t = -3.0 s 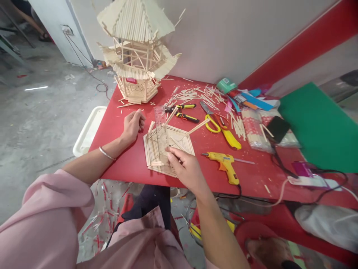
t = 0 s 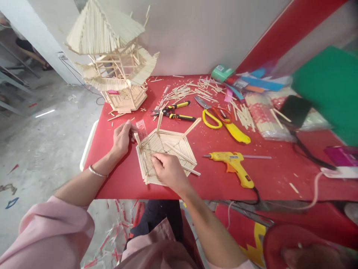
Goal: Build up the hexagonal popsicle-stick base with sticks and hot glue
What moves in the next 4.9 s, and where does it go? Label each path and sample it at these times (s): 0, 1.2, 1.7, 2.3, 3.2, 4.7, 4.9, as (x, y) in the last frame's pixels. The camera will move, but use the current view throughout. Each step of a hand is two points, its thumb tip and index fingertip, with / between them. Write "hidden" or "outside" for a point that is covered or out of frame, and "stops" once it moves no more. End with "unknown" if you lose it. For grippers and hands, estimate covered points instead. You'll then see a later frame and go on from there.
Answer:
clear plastic ruler: (146, 146) (146, 144) (145, 144) (149, 135) (147, 138) (145, 139) (163, 129)
right hand: (153, 158)/(151, 165) (153, 158)/(149, 162) (153, 158)/(149, 162) (158, 153)/(154, 155) (156, 153)/(152, 157) (157, 153)/(155, 159) (174, 149)/(169, 148)

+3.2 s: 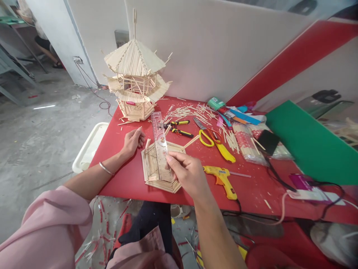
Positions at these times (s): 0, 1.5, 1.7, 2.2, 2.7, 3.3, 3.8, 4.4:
clear plastic ruler: (161, 143) (159, 144) (174, 138) (229, 120) (194, 129) stops
left hand: (143, 124)/(144, 136) (143, 125)/(144, 137) (142, 127)/(144, 137) (141, 127)/(144, 137) (150, 135)/(146, 141) (156, 138)/(148, 143) stops
right hand: (167, 156)/(161, 160) (167, 157)/(163, 161) (181, 155)/(176, 155) (219, 139)/(213, 137) (204, 132)/(201, 134) (164, 153)/(158, 150) (151, 184)/(152, 175) (150, 179)/(150, 175)

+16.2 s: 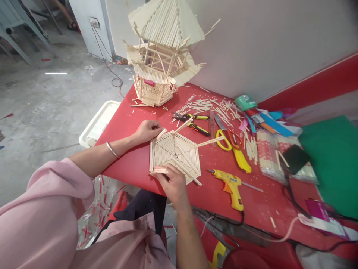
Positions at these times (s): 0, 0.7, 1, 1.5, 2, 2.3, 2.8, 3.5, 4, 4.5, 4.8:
left hand: (166, 129)/(158, 133) (166, 129)/(158, 133) (166, 130)/(158, 133) (166, 130)/(157, 133) (165, 130)/(158, 133) (165, 129)/(158, 134) (166, 129)/(158, 133) (166, 129)/(158, 133) (167, 129)/(156, 132) (164, 125)/(153, 129) (156, 121)/(149, 128)
right hand: (152, 172)/(151, 171) (152, 172)/(151, 171) (152, 172)/(151, 171) (152, 172)/(151, 172) (152, 171)/(151, 172) (152, 171)/(151, 171) (152, 171)/(151, 172) (152, 171)/(151, 173) (150, 169)/(151, 172) (163, 170)/(159, 165) (194, 186)/(185, 181)

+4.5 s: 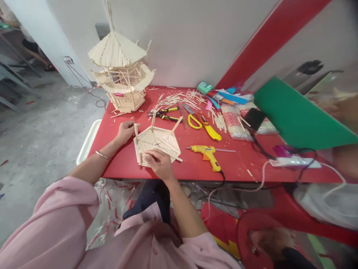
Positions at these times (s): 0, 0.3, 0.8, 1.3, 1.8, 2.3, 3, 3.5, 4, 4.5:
long wooden stick: (171, 155) (167, 153) (164, 151) (161, 149) (167, 154) (160, 162) (147, 154) (147, 154) (156, 157) (128, 142)
left hand: (142, 124)/(135, 130) (135, 123)/(131, 130) (128, 154)/(131, 150) (143, 163)/(137, 149) (142, 160)/(137, 148) (137, 159)/(139, 155) (144, 157)/(145, 159) (150, 158)/(148, 156) (145, 155)/(144, 155) (139, 150)/(139, 150)
right hand: (145, 156)/(143, 155) (171, 160)/(166, 160) (177, 164)/(172, 160) (169, 157)/(168, 156) (174, 157)/(173, 155) (163, 166)/(161, 163) (147, 161)/(144, 159) (149, 161)/(144, 158) (158, 157)/(157, 158) (198, 152)/(197, 143)

